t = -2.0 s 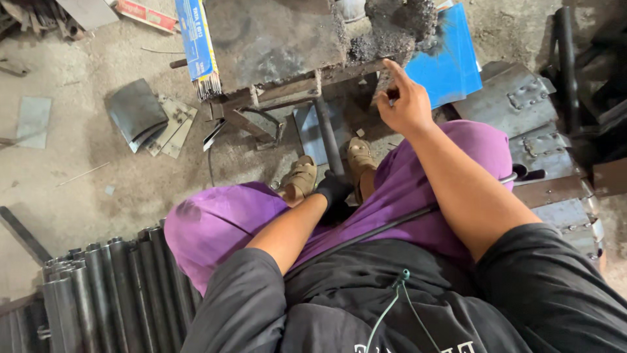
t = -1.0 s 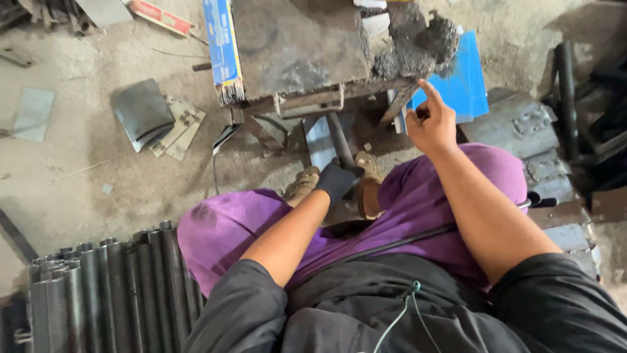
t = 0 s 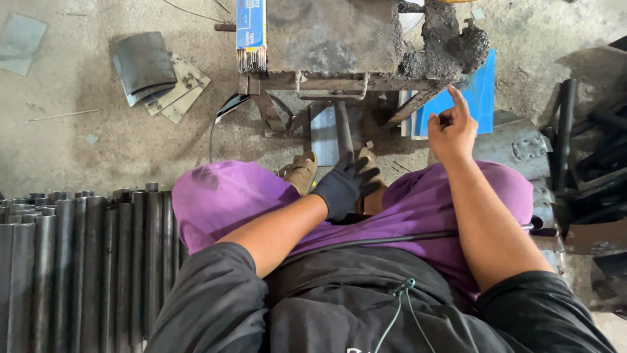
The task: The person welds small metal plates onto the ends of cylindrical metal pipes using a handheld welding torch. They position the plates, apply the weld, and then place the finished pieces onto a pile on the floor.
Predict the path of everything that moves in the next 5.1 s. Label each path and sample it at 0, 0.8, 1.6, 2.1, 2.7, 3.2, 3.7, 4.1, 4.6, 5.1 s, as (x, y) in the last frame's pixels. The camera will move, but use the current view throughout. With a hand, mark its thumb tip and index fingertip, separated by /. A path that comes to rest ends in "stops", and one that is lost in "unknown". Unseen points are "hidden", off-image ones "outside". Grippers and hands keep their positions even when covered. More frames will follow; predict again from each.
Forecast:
metal pipe with flat steel blade (hoe): (343, 127) (343, 134) (345, 117) (349, 124) (337, 130) (337, 130) (336, 127) (354, 135) (364, 113) (441, 2)
left hand: (358, 217)/(377, 183) (305, 158)/(297, 113) (365, 169)/(369, 159) (353, 174)/(366, 151) (296, 131)/(274, 88) (306, 157)/(324, 120) (344, 160)/(351, 156) (356, 126)/(356, 113) outside outside
right hand: (435, 116)/(452, 88) (442, 117)/(460, 91) (454, 106)/(474, 84) (452, 111)/(471, 85) (453, 115)/(474, 90) (470, 112)/(496, 83) (461, 108)/(484, 80) (477, 114)/(503, 87) (535, 120)/(552, 113) (524, 112)/(536, 104)

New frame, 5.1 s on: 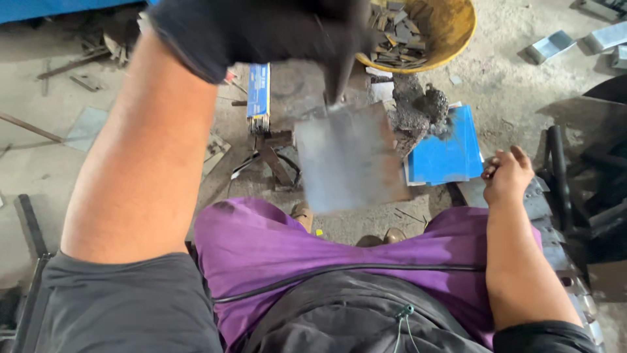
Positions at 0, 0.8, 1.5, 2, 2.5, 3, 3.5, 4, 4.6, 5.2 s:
metal pipe with flat steel blade (hoe): (336, 88) (330, 78) (330, 103) (324, 125) (346, 138) (312, 98) (311, 71) (312, 81) stops
small rectangular metal plate: hidden hidden hidden hidden hidden hidden hidden hidden (342, 185) (318, 169)
black welding electrode holder with cable: (548, 271) (548, 271) (548, 271) (548, 271) (548, 271) (548, 271) (548, 271) (548, 271) (548, 271) (557, 281)
left hand: (347, 57)/(357, 16) (349, 74)/(366, 13) (365, 113)/(359, 46) (340, 148)/(342, 83) (364, 155)/(370, 95) (324, 134)/(303, 89) (305, 104)/(286, 55) (294, 126)/(234, 59) (347, 193)/(349, 174) (325, 177)/(328, 170)
right hand: (500, 153)/(511, 145) (474, 150)/(483, 138) (418, 157)/(428, 138) (345, 168)/(352, 135) (343, 178)/(348, 140) (326, 167)/(356, 132) (398, 68)/(398, 62) (395, 72)/(393, 72) (352, 181)/(351, 178) (550, 248)/(555, 257)

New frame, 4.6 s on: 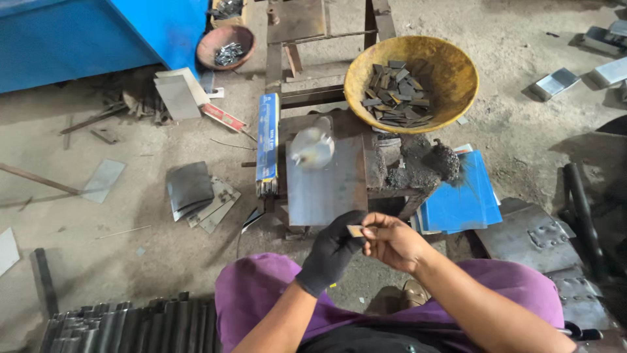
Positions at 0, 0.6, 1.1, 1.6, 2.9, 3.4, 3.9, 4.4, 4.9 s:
small rectangular metal plate: (357, 231) (333, 214) (335, 214) (322, 219) hidden (321, 148) (321, 147) hidden hidden
black welding electrode holder with cable: (586, 333) (599, 330) (619, 272) (448, 172) (407, 164) (373, 188) (365, 184) (376, 183) (388, 164)
left hand: (362, 240)/(363, 221) (340, 222)/(342, 215) (334, 223)/(337, 220) (324, 229)/(325, 224) (332, 154)/(328, 151) (326, 153)/(321, 151) (325, 152)/(320, 151) (324, 154)/(323, 151) (324, 151)/(318, 146)
right hand: (367, 225)/(365, 223) (587, 288)/(595, 298) (608, 258)/(613, 245) (425, 179)/(455, 155) (416, 160)/(407, 164) (408, 169)/(393, 166) (400, 165)/(388, 170) (392, 174)/(382, 171) (377, 175)/(377, 166)

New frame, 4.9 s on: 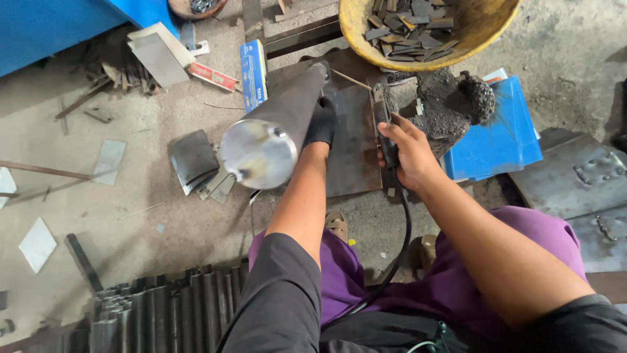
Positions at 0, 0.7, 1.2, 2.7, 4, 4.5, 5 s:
metal pipe with flat steel blade (hoe): (296, 103) (296, 103) (296, 103) (296, 103) (296, 103) (296, 103) (302, 117)
black welding electrode holder with cable: (384, 126) (385, 126) (386, 132) (380, 136) (407, 117) (409, 120) (390, 117)
left hand: (323, 97)/(317, 91) (326, 100)/(314, 92) (328, 107)/(322, 105) (324, 104)/(323, 102) (322, 109)/(307, 99) (301, 102)/(291, 89) (298, 107)/(295, 76)
right hand: (383, 125)/(384, 112) (383, 126)/(388, 117) (386, 131)/(380, 124) (382, 131)/(375, 133) (413, 114)/(403, 113) (414, 118)/(407, 110) (373, 145)/(401, 112)

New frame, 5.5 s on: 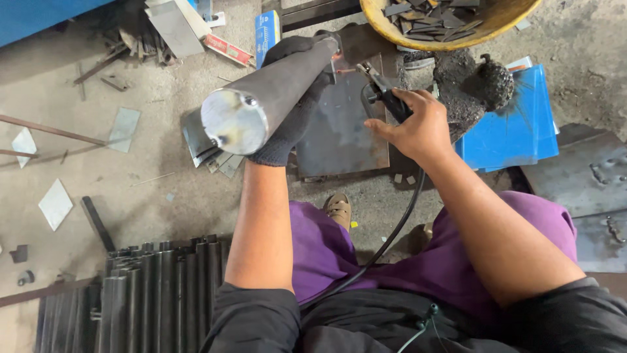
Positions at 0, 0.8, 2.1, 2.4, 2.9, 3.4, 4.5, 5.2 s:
black welding electrode holder with cable: (388, 96) (385, 99) (381, 101) (382, 101) (382, 102) (381, 103) stops
left hand: (318, 79)/(305, 44) (327, 80)/(317, 54) (326, 79)/(314, 61) stops
right hand: (369, 126)/(397, 90) (370, 128)/(394, 93) (367, 132)/(388, 99) (367, 132)/(389, 97) (366, 133)/(390, 96) (367, 134)/(390, 102) (365, 136)/(387, 102) (364, 140)/(387, 107)

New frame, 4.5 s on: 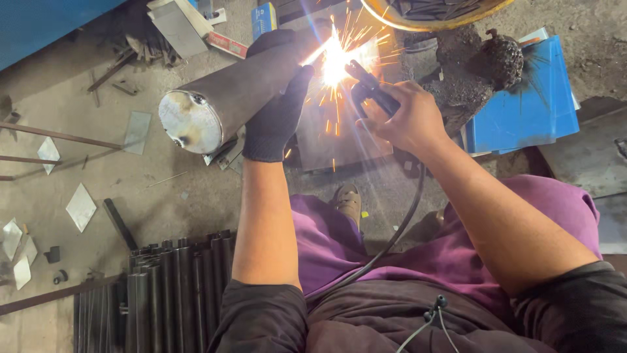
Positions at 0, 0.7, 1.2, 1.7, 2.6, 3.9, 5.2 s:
metal pipe with flat steel blade (hoe): (267, 76) (266, 75) (269, 75) (267, 77) (271, 74) (285, 65) outside
small rectangular metal plate: hidden hidden hidden hidden (332, 57) hidden (281, 50)
black welding electrode holder with cable: (374, 90) (375, 92) (376, 93) (374, 95) (383, 92) (401, 72) (317, 99)
left hand: (310, 71)/(298, 52) (310, 71)/(300, 48) (312, 73)/(300, 53) (312, 75)/(300, 50) (318, 66)/(299, 45) (319, 68)/(303, 47) (234, 86)/(244, 92)
right hand: (362, 123)/(383, 85) (361, 127)/(383, 90) (362, 127)/(380, 89) (364, 129)/(379, 97) (389, 78)/(383, 95) (418, 58)/(401, 80) (335, 126)/(324, 108)

